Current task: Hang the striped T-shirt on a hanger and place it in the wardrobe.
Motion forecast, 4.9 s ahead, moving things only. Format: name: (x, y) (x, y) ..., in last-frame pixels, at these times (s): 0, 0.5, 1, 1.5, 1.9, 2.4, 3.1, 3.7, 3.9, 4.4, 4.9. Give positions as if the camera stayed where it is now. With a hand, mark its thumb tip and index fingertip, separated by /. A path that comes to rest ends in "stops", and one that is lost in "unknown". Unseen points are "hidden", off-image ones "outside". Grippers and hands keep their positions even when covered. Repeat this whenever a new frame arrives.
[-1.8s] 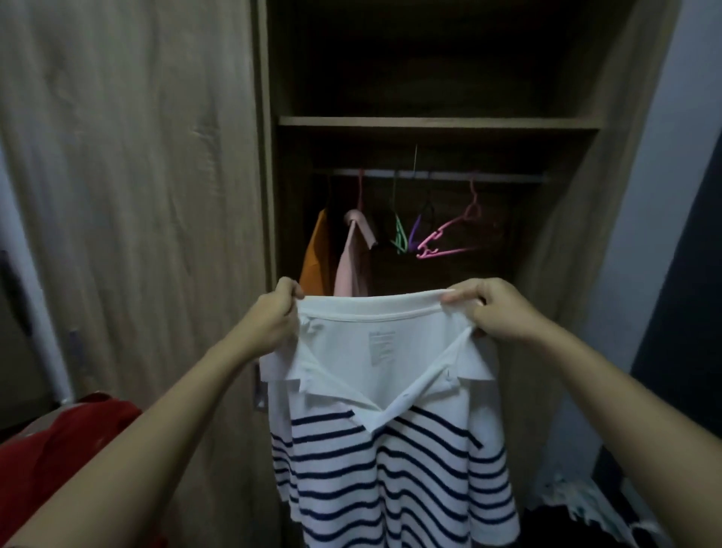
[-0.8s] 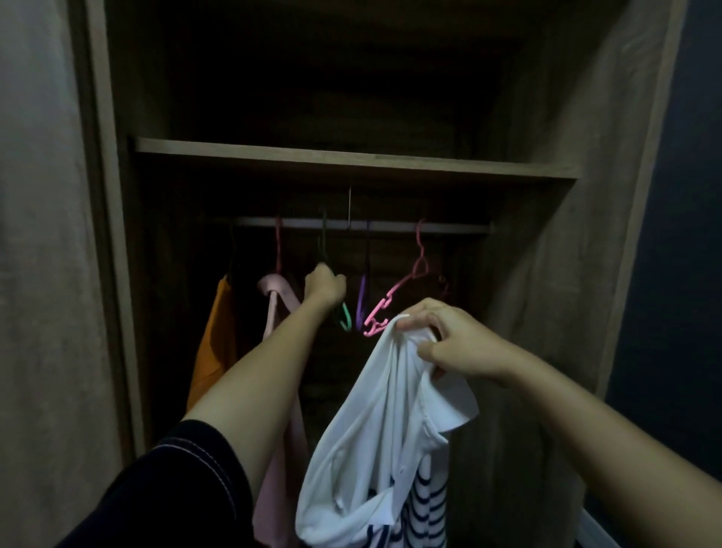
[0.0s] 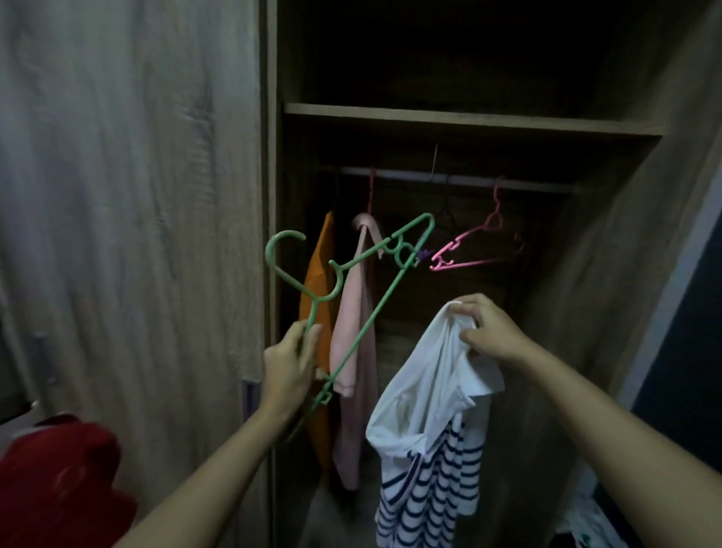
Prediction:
white shirt with navy stripes: (431, 446) (452, 481) (505, 545) (548, 519) outside (454, 532) (450, 512) (430, 513) (402, 479) (393, 375) (393, 310)
green plastic hanger: (344, 299) (373, 422) (406, 377) (481, 339) (457, 393) (480, 347) (477, 308) (442, 323) (425, 317) (404, 227) (403, 191)
left hand: (313, 334)/(320, 337) (334, 429)/(334, 422) (366, 372)/(357, 358) (384, 501)/(397, 451) (379, 401)/(366, 381) (397, 366)/(370, 344) (358, 335)/(332, 339) (387, 366)/(377, 366) (393, 352)/(380, 356) (397, 241)/(385, 238) (410, 212)/(398, 214)
right hand: (468, 332)/(450, 306) (464, 358)/(430, 321) (434, 314)/(455, 318) (527, 302)/(538, 316) (488, 368)/(515, 377) (525, 327)/(512, 329) (582, 319)/(575, 339) (501, 316)/(505, 301) (478, 313)/(493, 286) (441, 247)/(458, 223) (418, 241)/(428, 218)

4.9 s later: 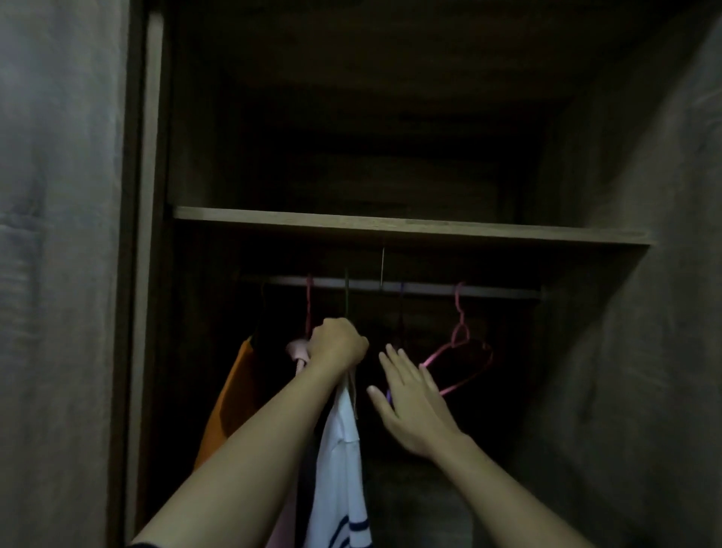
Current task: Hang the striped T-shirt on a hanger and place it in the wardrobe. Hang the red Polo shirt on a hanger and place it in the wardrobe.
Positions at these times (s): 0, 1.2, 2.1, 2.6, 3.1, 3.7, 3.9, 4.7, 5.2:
white shirt with navy stripes: (341, 497) outside stops
green plastic hanger: (346, 311) (360, 347) stops
left hand: (358, 335)/(342, 337) (303, 452)/(276, 421) unknown
right hand: (371, 382)/(381, 344) (382, 482)/(390, 409) unknown

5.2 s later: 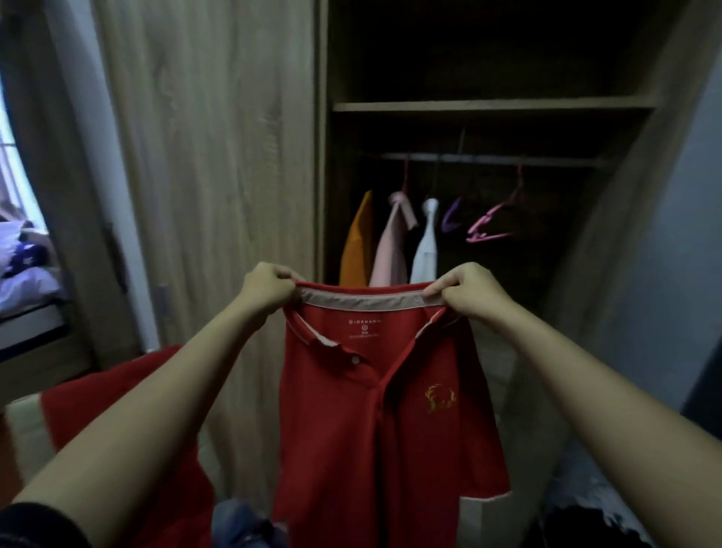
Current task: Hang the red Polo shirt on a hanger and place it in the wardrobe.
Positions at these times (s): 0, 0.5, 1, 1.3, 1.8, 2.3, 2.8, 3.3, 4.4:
red polo shirt with white trim and gold logo: (378, 429) (477, 363) (483, 318) (480, 311) (483, 319) (470, 362) (461, 388) (509, 385) (494, 403)
purple plastic hanger: (453, 215) (453, 215) (470, 181) (470, 190) (448, 204) (404, 209) (408, 294) (443, 259) (510, 279)
left hand: (285, 297)/(306, 291) (420, 240)/(422, 246) (465, 186)/(452, 179) (471, 203)/(460, 203) (445, 186)/(441, 186) (385, 227)/(387, 224) (385, 305)/(383, 305) (416, 276)/(410, 264) (432, 295)/(433, 288)
right hand: (449, 295)/(423, 294) (494, 258)/(471, 258) (520, 230)/(499, 229) (519, 227)/(496, 226) (517, 233)/(492, 234) (499, 266)/(488, 266) (475, 292)/(459, 283) (456, 249)/(482, 258) (529, 278)/(544, 286)

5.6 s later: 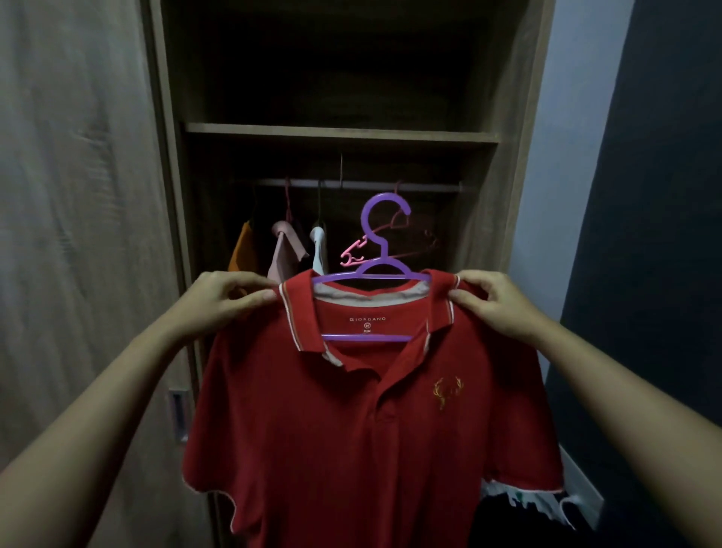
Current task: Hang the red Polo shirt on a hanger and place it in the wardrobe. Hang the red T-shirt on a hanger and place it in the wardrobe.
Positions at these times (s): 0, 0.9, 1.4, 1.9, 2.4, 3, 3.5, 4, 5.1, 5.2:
white shirt with navy stripes: (319, 251) (319, 251) (319, 251) (319, 251) (319, 251) (319, 251) (319, 251) (313, 288) (316, 447) (316, 447)
red polo shirt with white trim and gold logo: (372, 435) (325, 433) (301, 381) (310, 350) (342, 302) (373, 296) (370, 296) (361, 312) (315, 447) (315, 447)
purple plastic hanger: (381, 273) (332, 290) (316, 273) (327, 260) (353, 210) (357, 205) (355, 204) (355, 204) hidden hidden
bright pink plastic hanger: (395, 229) (395, 229) (395, 229) (396, 225) (411, 226) stops
left hand: (277, 293)/(286, 285) (287, 311)/(278, 318) (301, 297)/(289, 305) (318, 280)/(309, 290) (352, 217)/(353, 228) (365, 218)/(362, 223) (347, 240)/(336, 218) (332, 338)/(328, 332) outside outside
right hand: (447, 291)/(439, 293) (437, 298)/(443, 323) (393, 285)/(402, 279) (361, 234)/(372, 235) (404, 235)/(397, 243) (410, 247)/(408, 245) (371, 238)/(394, 213) (365, 351)/(374, 342) (50, 525)/(80, 480) outside/(27, 490)

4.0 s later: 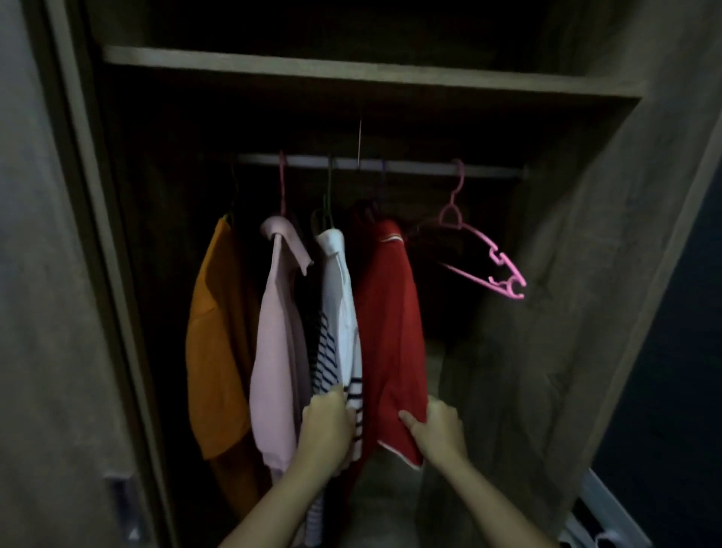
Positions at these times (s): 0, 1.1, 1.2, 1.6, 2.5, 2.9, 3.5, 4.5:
white shirt with navy stripes: (338, 356) (352, 460) stops
red polo shirt with white trim and gold logo: (389, 350) (454, 501) stops
left hand: (352, 398)/(345, 385) outside outside outside outside outside outside (318, 489)/(366, 453)
right hand: (398, 412)/(408, 394) outside outside outside outside outside (303, 506)/(264, 535) (604, 453)/(543, 426)

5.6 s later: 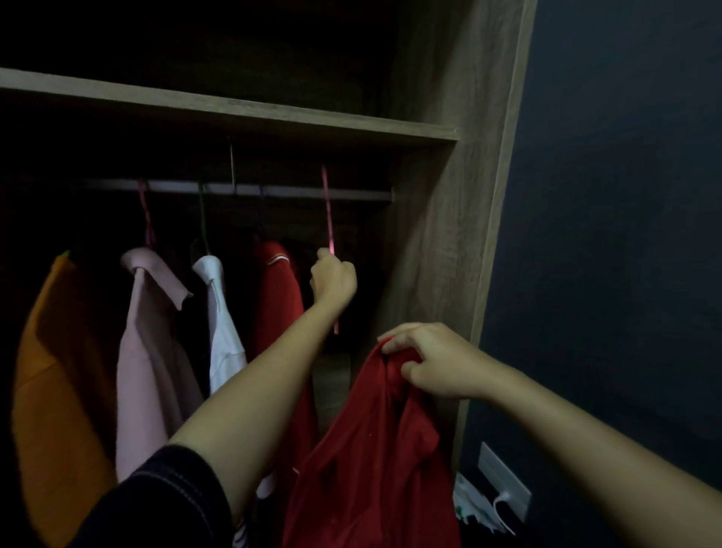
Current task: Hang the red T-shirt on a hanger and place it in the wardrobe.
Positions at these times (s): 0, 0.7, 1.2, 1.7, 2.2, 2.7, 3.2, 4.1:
red shirt with yellow-striped collar: (378, 475) outside outside outside outside outside outside outside
bright pink plastic hanger: (332, 249) (158, 448) outside (355, 520) outside (487, 542) (418, 466) (412, 427)
left hand: (334, 268)/(329, 258) outside outside outside outside outside outside (257, 519)/outside
right hand: (404, 361)/(374, 344) (395, 422)/(376, 385) (341, 522)/(309, 472) (419, 497)/(426, 455) (579, 543)/(549, 491) (515, 511)/(509, 508) (566, 452)/(550, 470) (420, 431)/(402, 412)

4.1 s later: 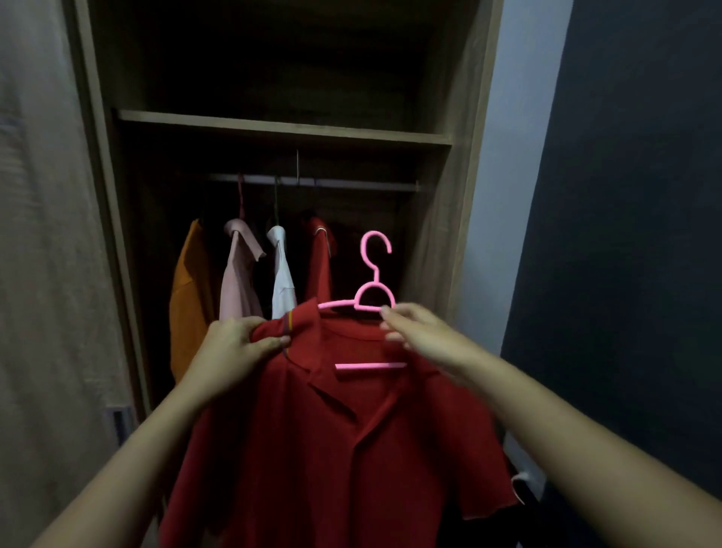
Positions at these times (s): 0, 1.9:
red shirt with yellow-striped collar: (344, 452) (342, 362)
bright pink plastic hanger: (375, 305) (352, 250)
left hand: (293, 337)/(281, 348) (331, 269)/(329, 251)
right hand: (378, 308)/(378, 309) (334, 265)/(334, 267)

